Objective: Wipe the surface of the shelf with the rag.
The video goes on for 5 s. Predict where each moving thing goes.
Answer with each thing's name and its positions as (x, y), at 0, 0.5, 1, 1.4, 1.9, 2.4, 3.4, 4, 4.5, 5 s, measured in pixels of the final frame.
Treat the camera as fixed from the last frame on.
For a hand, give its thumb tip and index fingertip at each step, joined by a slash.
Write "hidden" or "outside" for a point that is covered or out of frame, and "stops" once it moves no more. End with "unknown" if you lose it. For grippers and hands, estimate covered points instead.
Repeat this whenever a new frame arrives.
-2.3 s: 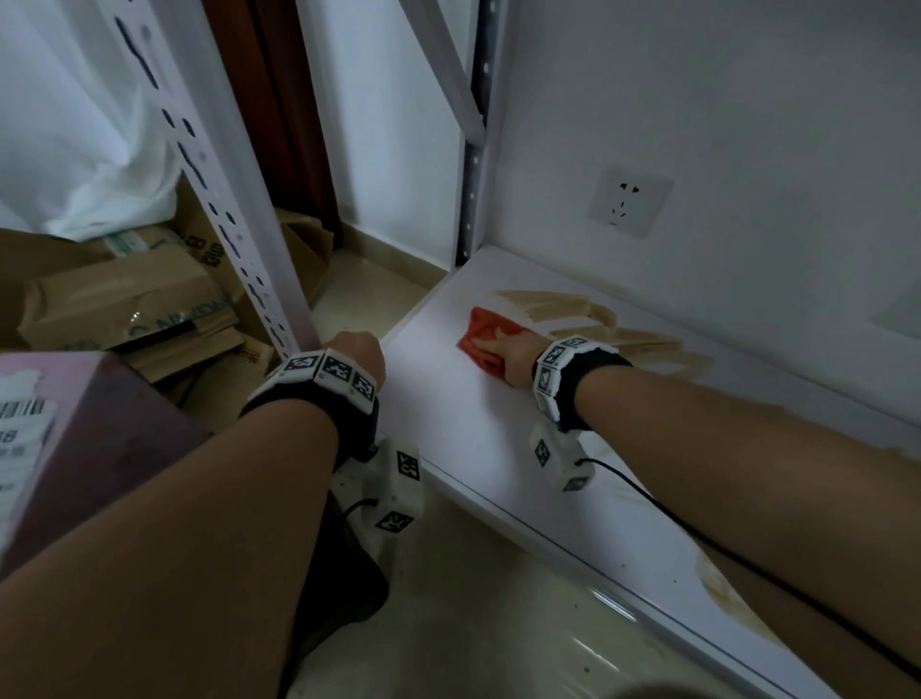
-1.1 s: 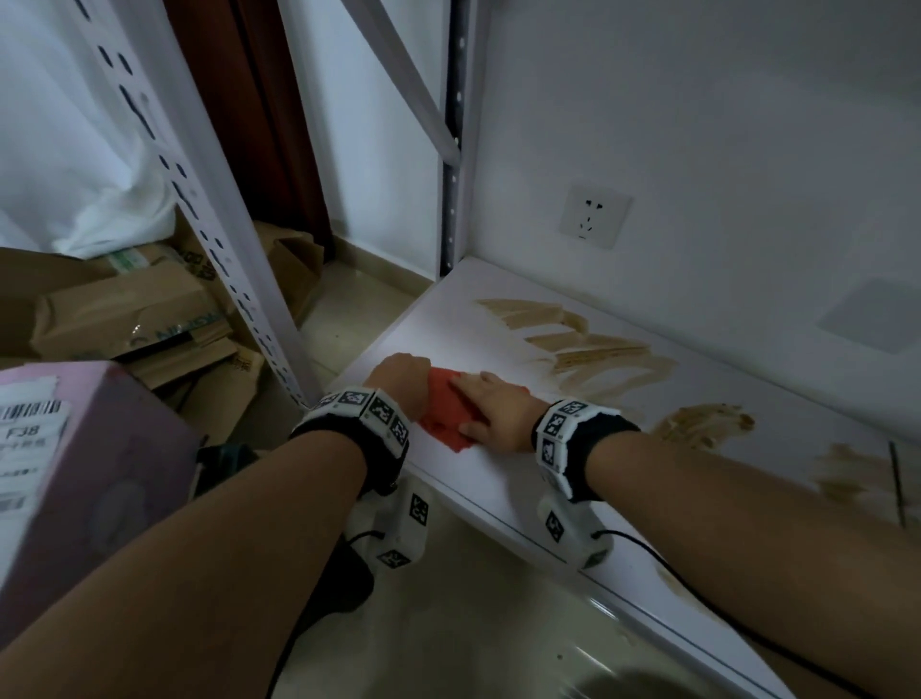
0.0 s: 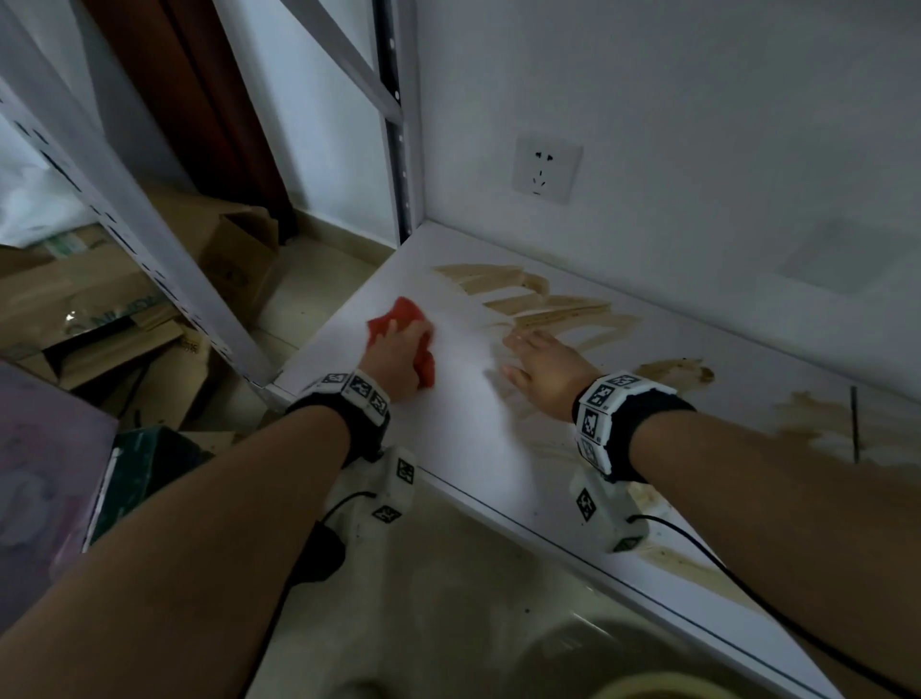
red rag: (403, 339) (385, 356) (477, 352) (400, 320) (437, 343) (408, 288) (423, 277) (440, 314) (443, 298) (420, 310)
left hand: (412, 367)/(427, 327) (359, 370)/(397, 341) (471, 362)/(489, 364) (391, 330)/(405, 308) (413, 338)/(454, 329) (404, 300)/(426, 303) (428, 292)/(434, 271) (358, 300)/(359, 290) (354, 300)/(346, 300) (361, 298)/(357, 297)
right hand: (506, 366)/(507, 336) (530, 371)/(525, 342) (531, 365)/(529, 335) (538, 350)/(535, 317) (528, 339)/(522, 310) (515, 330)/(505, 305) (506, 320)/(494, 297) (463, 302)/(463, 275) (440, 306)/(432, 284) (398, 337)/(398, 300)

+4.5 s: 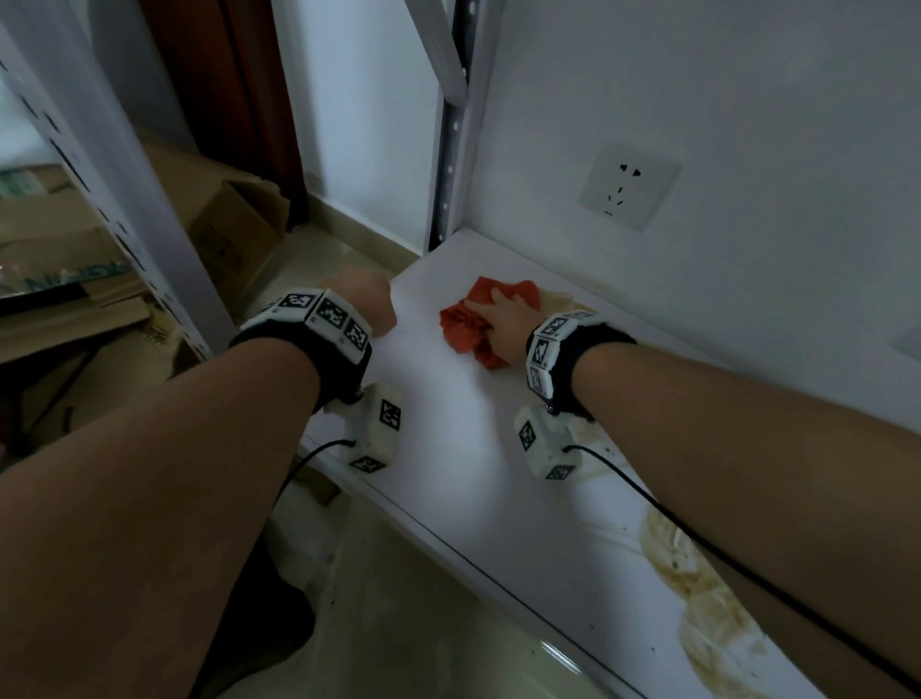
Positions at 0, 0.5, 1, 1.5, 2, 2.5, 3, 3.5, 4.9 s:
red rag: (484, 319) (455, 330) (500, 293) (465, 302) (526, 306) (479, 297) (471, 332) (505, 319) (574, 305)
left hand: (378, 306)/(367, 304) (387, 305)/(381, 303) (389, 310)/(385, 310) (386, 307)/(383, 319) (382, 307)/(378, 322) (385, 311)/(381, 318) (386, 313)/(383, 317) (387, 313)/(383, 319) (417, 314)/(412, 322)
right hand: (481, 328)/(470, 300) (425, 360)/(428, 313) (497, 321)/(483, 269) (462, 331)/(439, 290) (518, 320)/(502, 295) (452, 307)/(466, 273) (451, 355)/(438, 320) (493, 354)/(481, 302) (562, 339)/(549, 297)

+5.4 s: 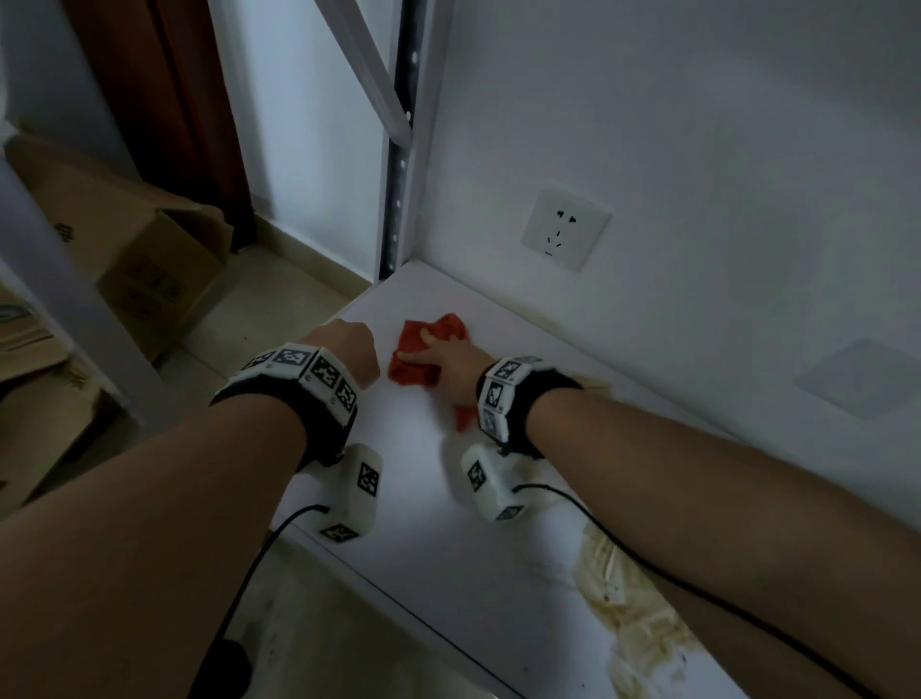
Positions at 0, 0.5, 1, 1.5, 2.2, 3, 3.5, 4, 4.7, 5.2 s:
red rag: (429, 356) (463, 356) (444, 344) (449, 342) (471, 352) (381, 433) (379, 460) (428, 421) (378, 477) (456, 408)
left hand: (363, 353)/(356, 356) (357, 357)/(351, 367) (349, 355)/(354, 353) (348, 360)/(355, 360) (348, 367)/(354, 357) (319, 385)/(332, 377) (312, 421)/(318, 417) (311, 410)/(310, 403) (317, 431)/(304, 437) (314, 424)/(297, 433)
right hand: (435, 381)/(407, 349) (455, 392)/(437, 352) (468, 347)/(438, 309) (445, 377)/(444, 326) (469, 360)/(470, 340) (405, 460)/(367, 441) (391, 482)/(374, 464) (432, 455)/(431, 416) (393, 496)/(356, 474) (458, 431)/(438, 404)

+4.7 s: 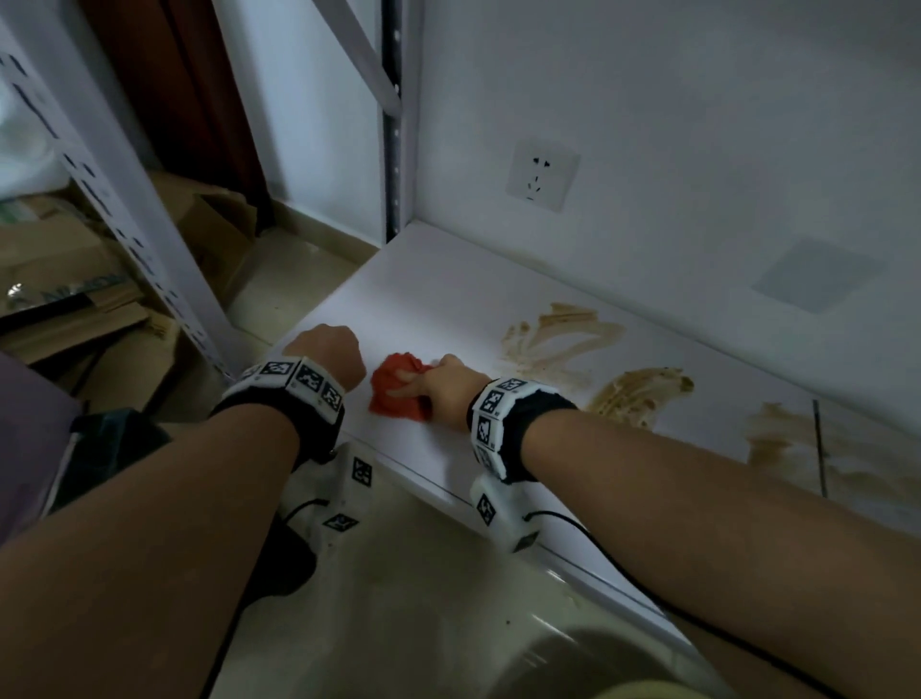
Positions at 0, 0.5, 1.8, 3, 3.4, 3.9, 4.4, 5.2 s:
red rag: (400, 386) (460, 333) (459, 339) (375, 407) (453, 404) (487, 434) (481, 448) (541, 510)
left hand: (348, 357)/(338, 365) (345, 351)/(332, 361) (345, 355)/(336, 364) (350, 357)/(339, 370) (369, 356)/(379, 352) (475, 422)/(465, 400) (473, 456)/(465, 421) (541, 520)/(556, 490)
right hand: (413, 398)/(382, 386) (462, 350)/(445, 333) (462, 355)/(446, 337) (380, 429)/(370, 419) (471, 440)/(437, 405) (621, 443)/(572, 396) (637, 472)/(595, 443) (687, 509)/(641, 487)

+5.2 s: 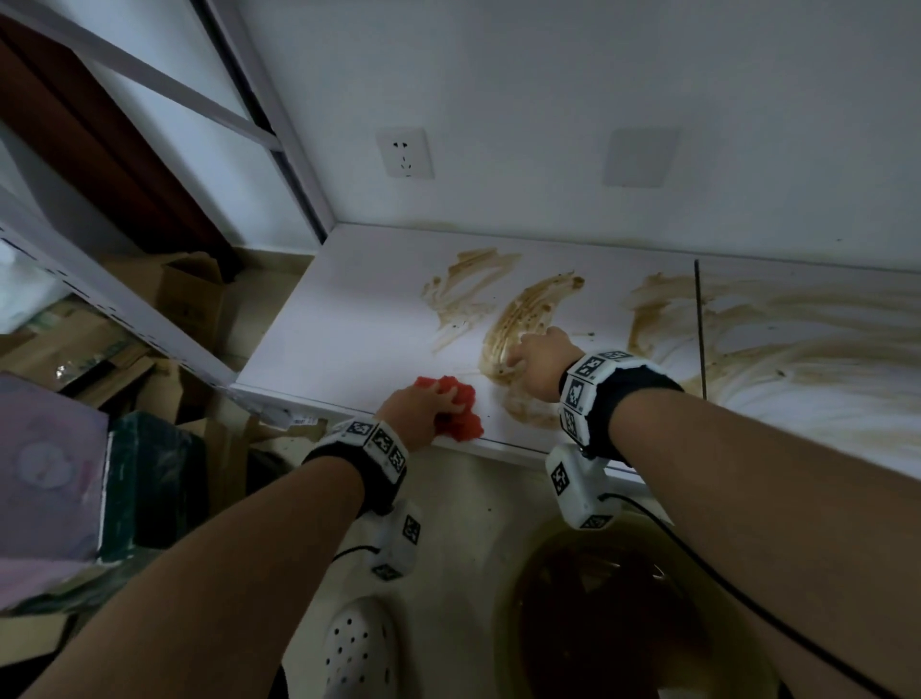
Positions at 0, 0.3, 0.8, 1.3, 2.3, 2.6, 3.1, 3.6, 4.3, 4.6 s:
red rag: (452, 408) (383, 403) (461, 418) (445, 404) (540, 414) (526, 415) (487, 395) (427, 393) (493, 391) (427, 387)
left hand: (449, 414)/(464, 392) (369, 418)/(392, 388) (451, 429)/(475, 413) (440, 416)/(463, 398) (514, 425)/(549, 418) (502, 406)/(537, 408) (482, 400)/(498, 392) (419, 392)/(444, 386) (485, 392)/(502, 388) (423, 396)/(455, 396)
right hand: (533, 369)/(511, 367) (523, 376)/(507, 366) (515, 370)/(498, 356) (548, 370)/(525, 343) (595, 394)/(577, 391) (615, 377)/(593, 372) (618, 384)/(598, 375) (580, 381)/(558, 374) (561, 381)/(545, 376) (563, 382)/(548, 369)

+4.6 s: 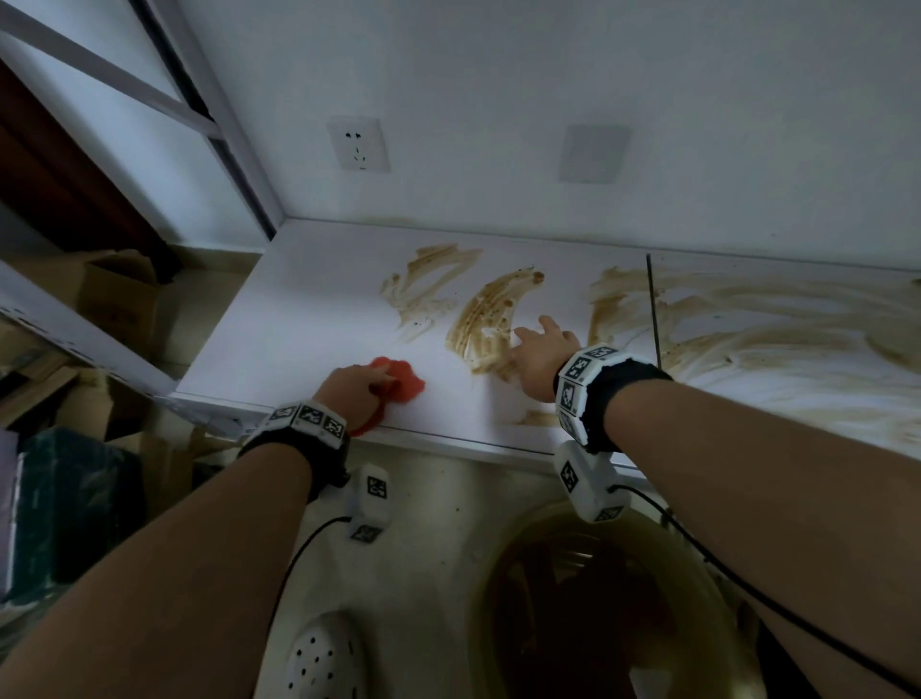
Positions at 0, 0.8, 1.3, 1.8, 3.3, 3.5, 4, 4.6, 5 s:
red rag: (390, 386) (412, 398) (418, 367) (381, 358) (356, 375) (325, 403) (379, 390) (396, 336) (367, 339)
left hand: (386, 396)/(419, 394) (316, 391)/(317, 397) (313, 400)/(318, 398) (261, 362)/(287, 363) (272, 365)/(303, 361) (271, 369)/(297, 366) (296, 356)/(318, 351) (320, 337)/(345, 333) (311, 355)/(318, 363)
right hand: (528, 375)/(512, 363) (435, 374)/(418, 348) (417, 401)/(391, 366) (387, 387)/(352, 365) (353, 398)/(331, 385) (328, 422)/(305, 413) (386, 426)/(354, 396) (404, 367)/(372, 341) (380, 369)/(341, 344)

